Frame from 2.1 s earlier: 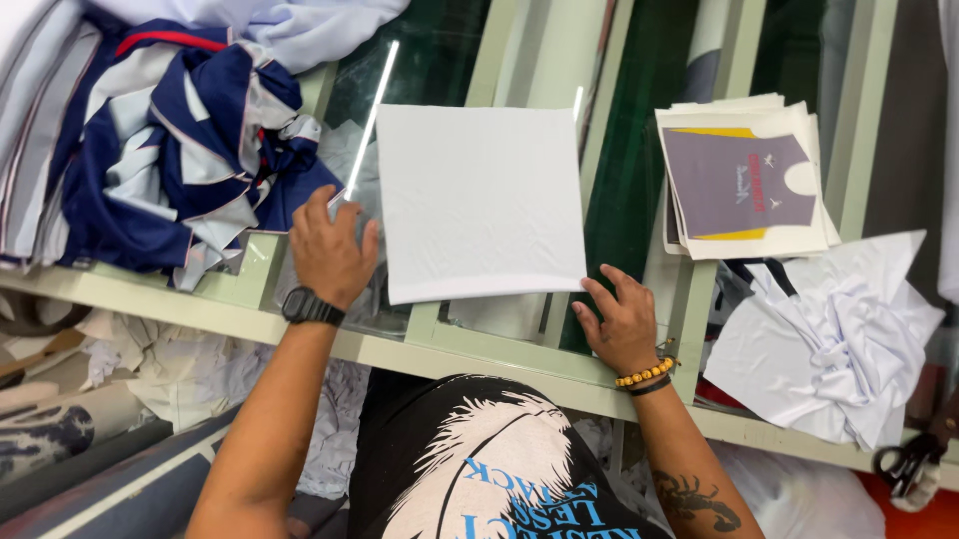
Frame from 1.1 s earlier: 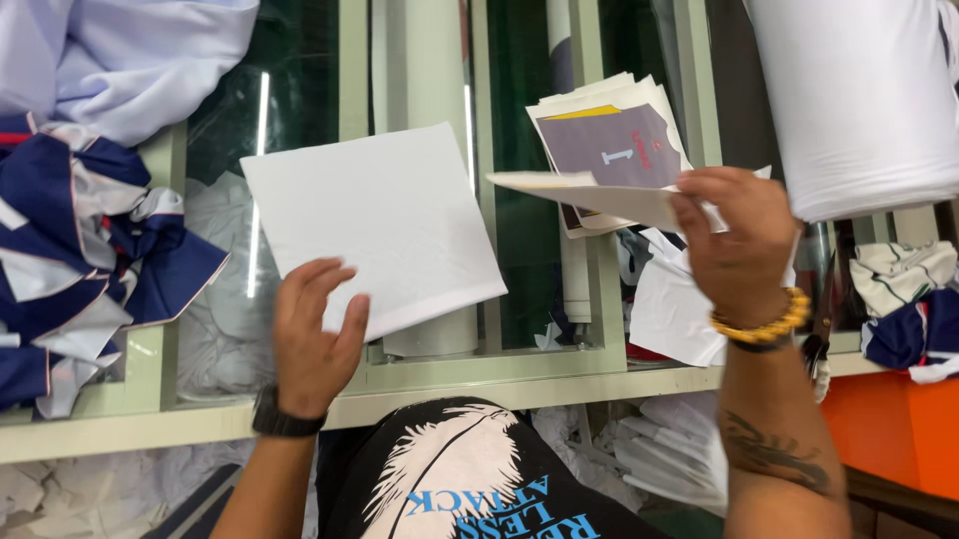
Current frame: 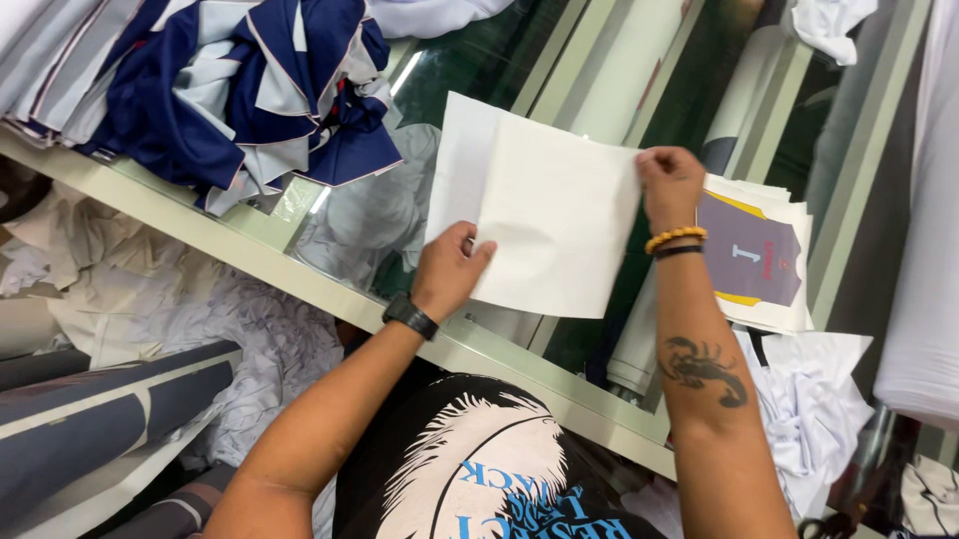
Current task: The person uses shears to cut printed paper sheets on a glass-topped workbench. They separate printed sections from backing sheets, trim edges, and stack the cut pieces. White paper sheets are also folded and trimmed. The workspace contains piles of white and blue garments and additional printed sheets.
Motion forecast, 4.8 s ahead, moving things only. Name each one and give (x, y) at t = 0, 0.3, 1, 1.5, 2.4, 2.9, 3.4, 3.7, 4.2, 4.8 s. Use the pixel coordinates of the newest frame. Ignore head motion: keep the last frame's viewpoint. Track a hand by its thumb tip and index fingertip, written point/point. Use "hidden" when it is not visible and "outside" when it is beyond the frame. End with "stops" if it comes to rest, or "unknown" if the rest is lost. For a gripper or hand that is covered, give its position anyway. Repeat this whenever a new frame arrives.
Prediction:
folded white fabric square: (468, 172) (468, 172) (468, 172) (468, 172) (468, 172) (468, 172) (468, 172) (468, 172) (468, 172) (566, 236)
printed jersey pattern paper: (557, 219) (522, 212) (510, 213) (514, 213) (908, 318) (771, 245) (762, 259) (762, 259) (762, 259) hidden
black-handled shears: (832, 524) (832, 524) (832, 524) (832, 524) (832, 524) (832, 524) (865, 527) (812, 528) outside (382, 505)
left hand: (496, 246)/(482, 236) (462, 233)/(440, 223) (451, 242)/(426, 215) (452, 242)/(427, 214) (446, 249)/(427, 214) (450, 256)/(434, 219) (421, 253)/(414, 225) (488, 223)/(496, 215) (535, 223)/(552, 215) (496, 296)/(528, 295)
right hand: (642, 140)/(646, 142) (597, 139)/(604, 144) (583, 155)/(597, 158) (588, 150)/(601, 154) (941, 346)/(943, 356) (725, 293)/(730, 295) (838, 501)/(851, 513) (793, 534)/outside outside outside/(327, 503)

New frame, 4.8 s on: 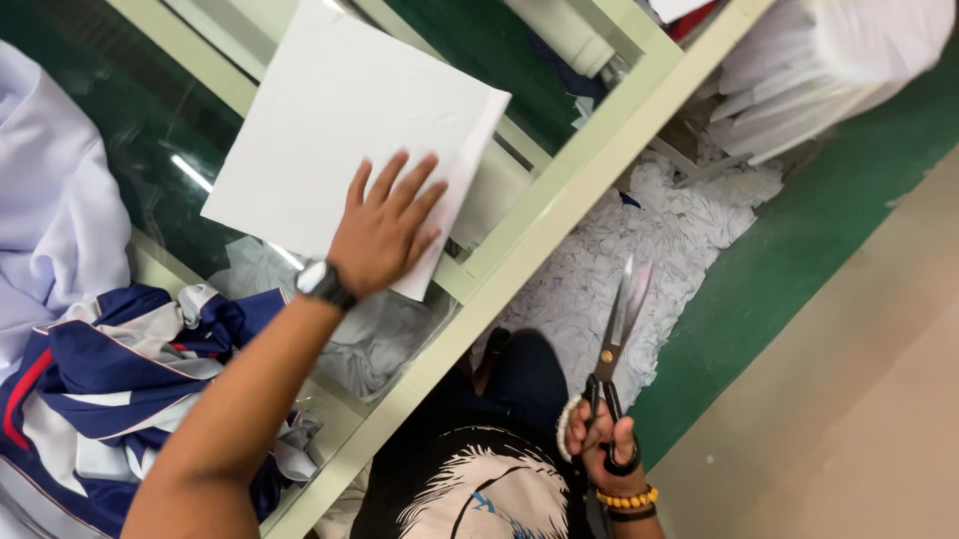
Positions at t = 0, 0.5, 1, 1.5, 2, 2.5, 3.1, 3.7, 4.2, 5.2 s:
folded white fabric square: (357, 150) (347, 143) (386, 113) (391, 153) (390, 160) (393, 155) (391, 152) (391, 150) stops
black-handled shears: (608, 364) (615, 394) (578, 374) (519, 392) (504, 374) (497, 351) (492, 337) (492, 326) (501, 318) (513, 284)
left hand: (429, 224)/(436, 188) (509, 88)/(491, 79) (531, 51)/(513, 34) (473, 224)/(472, 202) (477, 225)/(472, 202) (482, 202)/(472, 168) (484, 199)/(473, 160) (484, 199)/(473, 159) (487, 201)/(474, 160) (497, 200)/(483, 159)
right hand: (636, 423)/(588, 415) (622, 441)/(584, 429) (592, 446)/(543, 422) (571, 453)/(516, 451) (553, 437)/(501, 434) (543, 417)/(485, 411) (540, 404)/(481, 399) (534, 394)/(483, 392) (551, 387)/(495, 386) (564, 350)/(514, 359)

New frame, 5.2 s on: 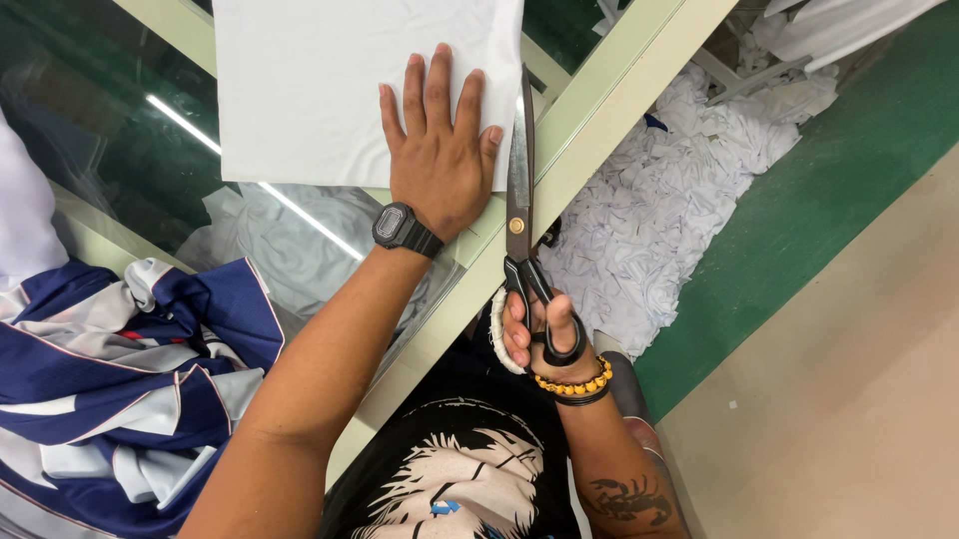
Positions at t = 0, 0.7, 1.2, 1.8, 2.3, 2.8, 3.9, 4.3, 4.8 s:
folded white fabric square: (364, 63) (365, 49) (368, 39) (369, 23) (365, 18) (367, 12) (360, 21) (353, 30) (351, 37)
black-handled shears: (517, 228) (527, 168) (537, 149) (538, 98) (536, 100) (540, 90) (528, 69) (526, 61) (531, 58)
left hand: (492, 126)/(473, 72) (496, 123)/(479, 63) (500, 122)/(480, 59) (501, 120)/(481, 57) (508, 110)/(479, 44) outside (437, 1)/outside (431, 6)/outside (429, 15)/outside
right hand: (576, 304)/(519, 312) (601, 235)/(523, 255) (609, 215)/(534, 243) (620, 151)/(540, 195) (610, 154)/(538, 195) (622, 138)/(542, 185) (606, 117)/(522, 171) (603, 113)/(525, 166) (601, 115)/(531, 165)

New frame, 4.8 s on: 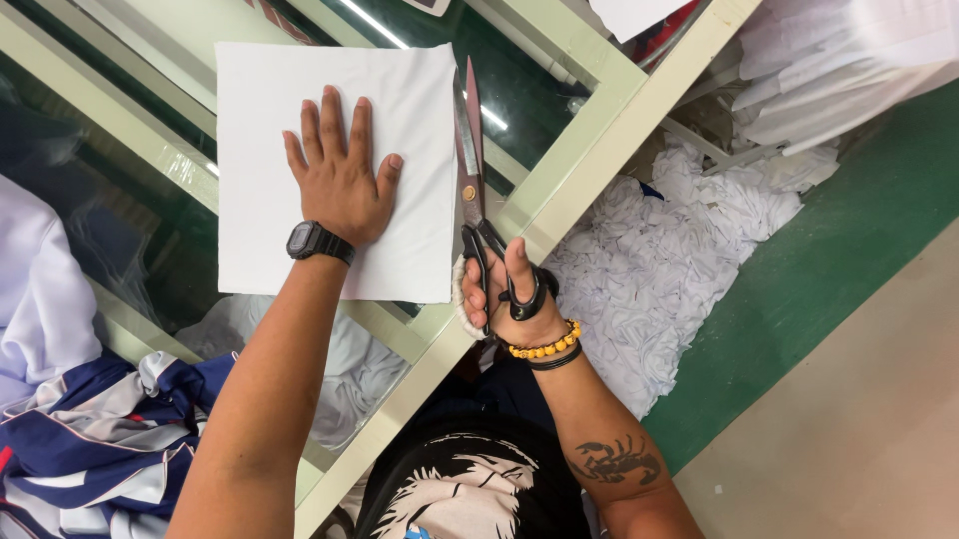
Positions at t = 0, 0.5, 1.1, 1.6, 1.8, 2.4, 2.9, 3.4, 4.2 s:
folded white fabric square: (336, 171) (331, 171) (327, 172) (311, 181) (299, 183) (372, 128) stops
printed jersey pattern paper: hidden outside outside outside outside outside outside (213, 163) (318, 186)
black-handled shears: (470, 195) (472, 178) (498, 166) (723, 251) (810, 132) outside outside outside outside
left hand: (395, 156)/(361, 102) (400, 155)/(367, 100) (404, 151)/(371, 96) (427, 136)/(391, 82) (419, 108)/(396, 78) outside/(368, 12) (299, 11)/(297, 18) (228, 282)/(227, 280) (248, 228)/(250, 222)
right hand: (529, 241)/(477, 276) (536, 221)/(486, 256) (541, 214)/(513, 247) (694, 302)/(683, 310) (772, 186)/(761, 203) outside outside outside outside

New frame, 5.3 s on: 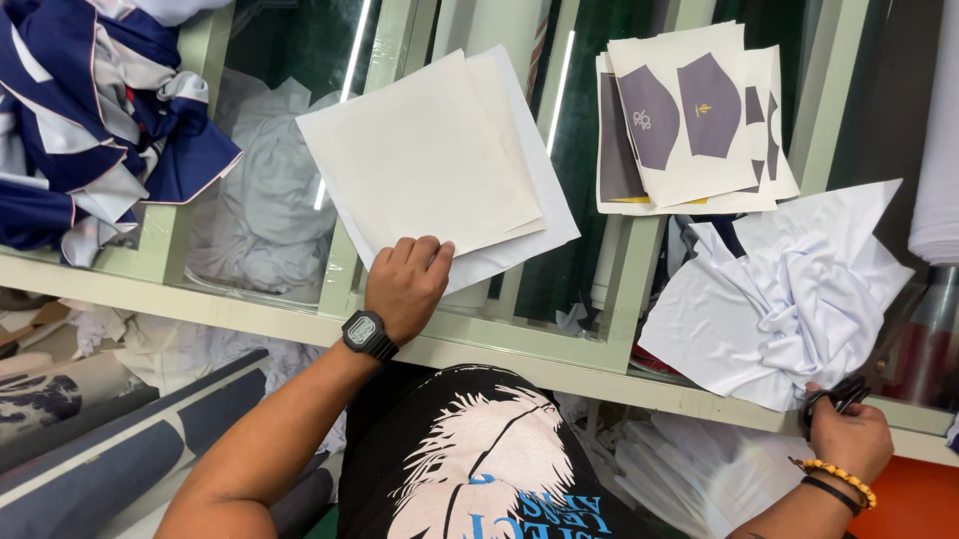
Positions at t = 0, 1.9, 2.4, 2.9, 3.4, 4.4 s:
printed jersey pattern paper: (423, 162) (491, 188) stops
black-handled shears: (851, 386) (875, 394) outside stops
white fabric scrap: (802, 296) (802, 296) (878, 319) outside outside (938, 283)
left hand: (437, 266)/(447, 243) outside (754, 295)/(803, 264) outside outside (591, 53)/(613, 44)
right hand: (811, 389)/(842, 418) (821, 428)/(855, 429) (899, 351)/(884, 349) outside outside outside

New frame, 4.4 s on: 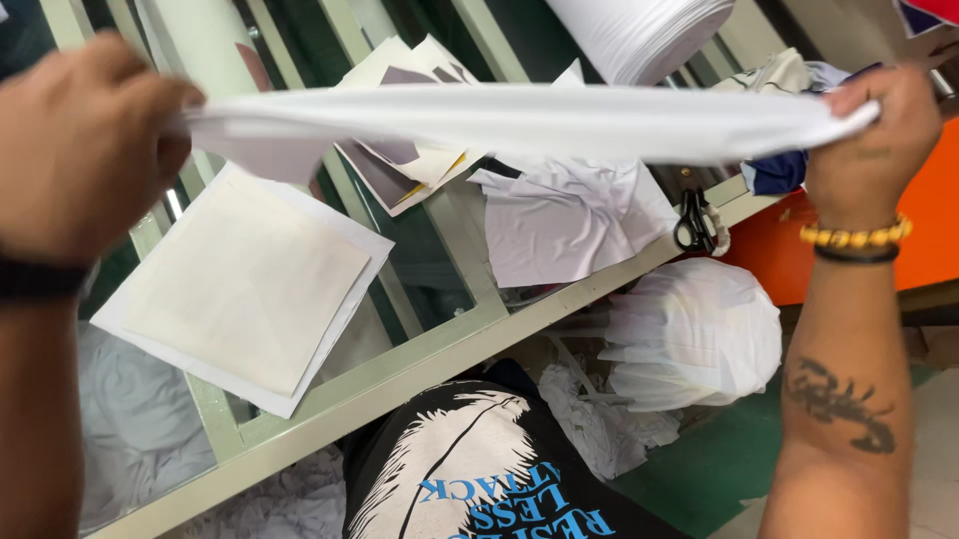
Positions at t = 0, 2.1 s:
white fabric scrap: (524, 120) outside
left hand: (187, 134)/(193, 120) outside
right hand: (828, 110)/(835, 122) outside

